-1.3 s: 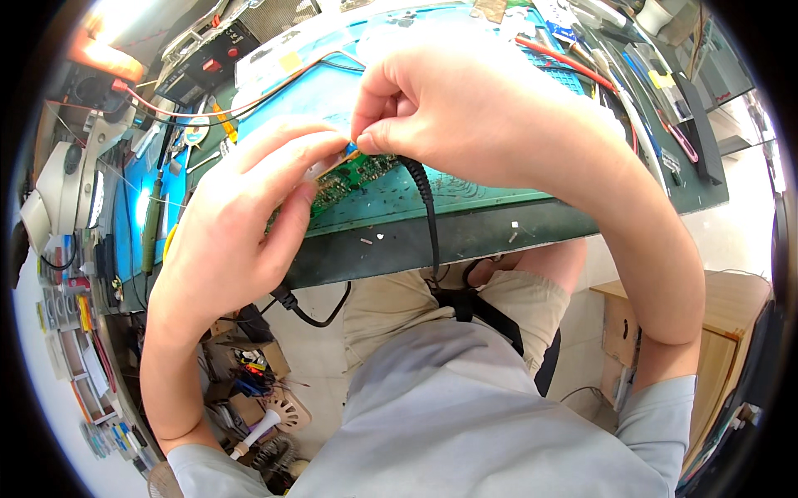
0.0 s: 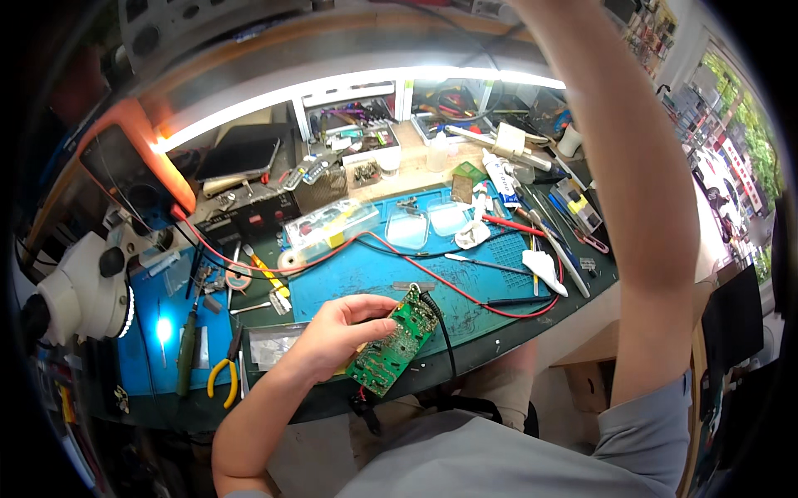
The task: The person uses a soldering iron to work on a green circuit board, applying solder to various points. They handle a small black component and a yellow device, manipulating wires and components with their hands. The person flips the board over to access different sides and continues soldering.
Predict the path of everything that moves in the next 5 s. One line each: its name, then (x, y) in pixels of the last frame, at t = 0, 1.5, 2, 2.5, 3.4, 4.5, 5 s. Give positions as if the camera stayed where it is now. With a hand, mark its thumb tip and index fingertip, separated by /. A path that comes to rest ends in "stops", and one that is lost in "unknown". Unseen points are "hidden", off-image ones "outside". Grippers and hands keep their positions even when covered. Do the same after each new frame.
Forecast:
right hand: outside (454, 366)/(457, 349) stops

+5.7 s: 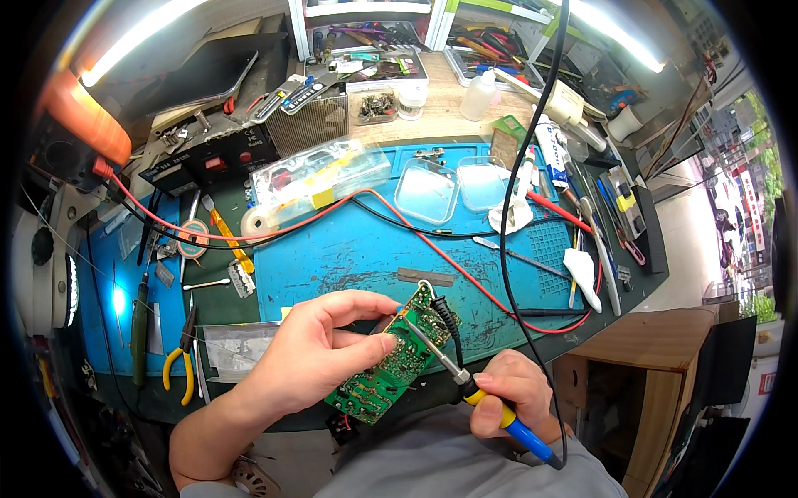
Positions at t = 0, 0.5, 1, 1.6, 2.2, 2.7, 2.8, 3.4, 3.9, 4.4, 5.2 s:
right hand: (473, 396)/(479, 377) (474, 395)/(478, 377) (474, 393)/(479, 377) (473, 396)/(479, 378) (474, 397)/(479, 379) (469, 406)/(471, 390) (468, 403)/(469, 389) (469, 395)/(469, 380) stops

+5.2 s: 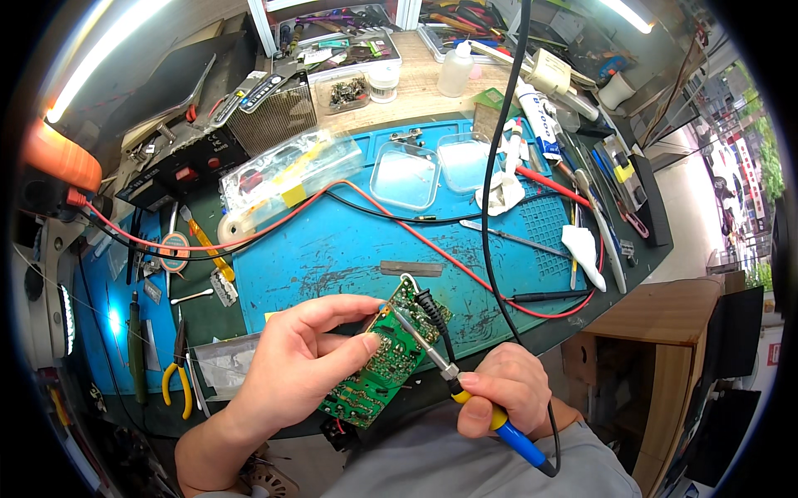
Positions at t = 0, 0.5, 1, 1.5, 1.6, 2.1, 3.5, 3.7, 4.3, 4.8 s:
green circuit board: (380, 356) (380, 356) (380, 356) (380, 356) (380, 357) (380, 357) (381, 356) (382, 356) (375, 358) (364, 344)
blue and yellow soldering iron: (473, 401) (475, 402) (474, 401) (474, 401) (474, 401) (477, 401) (488, 407) (494, 404) (511, 397) (538, 379)
right hand: (465, 390)/(464, 373) (465, 394)/(465, 378) (465, 393)/(464, 377) (465, 392)/(465, 376) (466, 392)/(465, 376) (467, 391)/(465, 373) (476, 414)/(484, 391) (483, 419)/(496, 395) (495, 417)/(507, 384) (535, 394)/(543, 357)

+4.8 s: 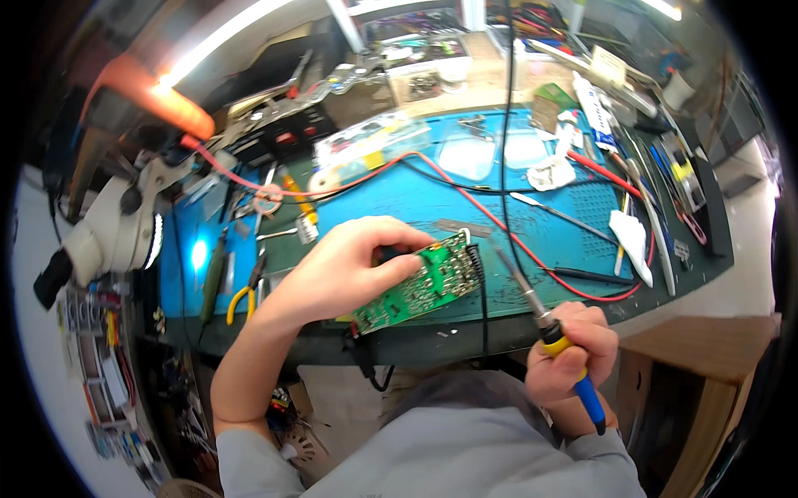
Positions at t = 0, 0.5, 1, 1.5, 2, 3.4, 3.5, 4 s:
blue and yellow soldering iron: (559, 345) (618, 312) (611, 215) hidden hidden (558, 223) (556, 226) (553, 228)
left hand: (417, 270)/(426, 247) (336, 314)/(338, 299) (299, 275)/(302, 265) (424, 319)/(404, 227) (403, 312)/(395, 237) (399, 287)/(406, 271) (406, 283)/(406, 268) (407, 283)/(406, 265)
right hand: (554, 359)/(567, 323) (631, 319)/(623, 284) (601, 219)/(589, 192) unknown

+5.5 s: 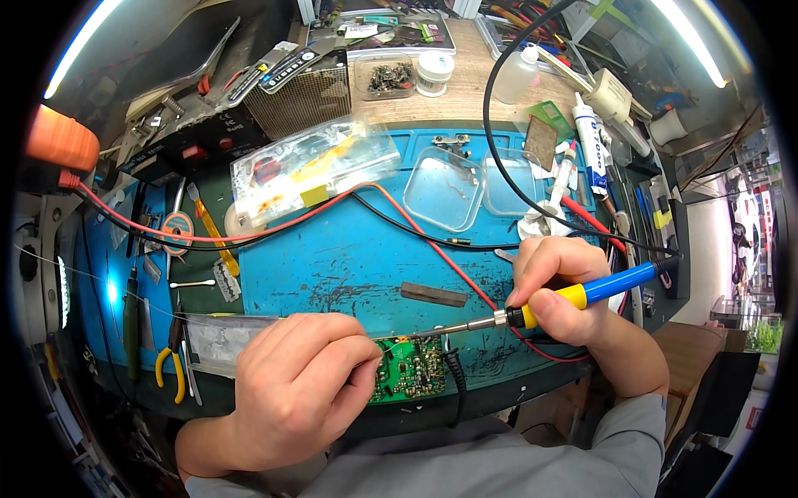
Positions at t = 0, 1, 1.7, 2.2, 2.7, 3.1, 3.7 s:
blue and yellow soldering iron: (549, 306) (549, 310) (547, 311) (548, 314) (568, 310) (561, 317) (550, 315)
right hand: (526, 305)/(519, 303) (525, 312)/(521, 306) (523, 311)/(520, 305) (525, 316)/(522, 307) (552, 349)/(547, 295) (544, 343)/(536, 312) (529, 330)/(520, 310)

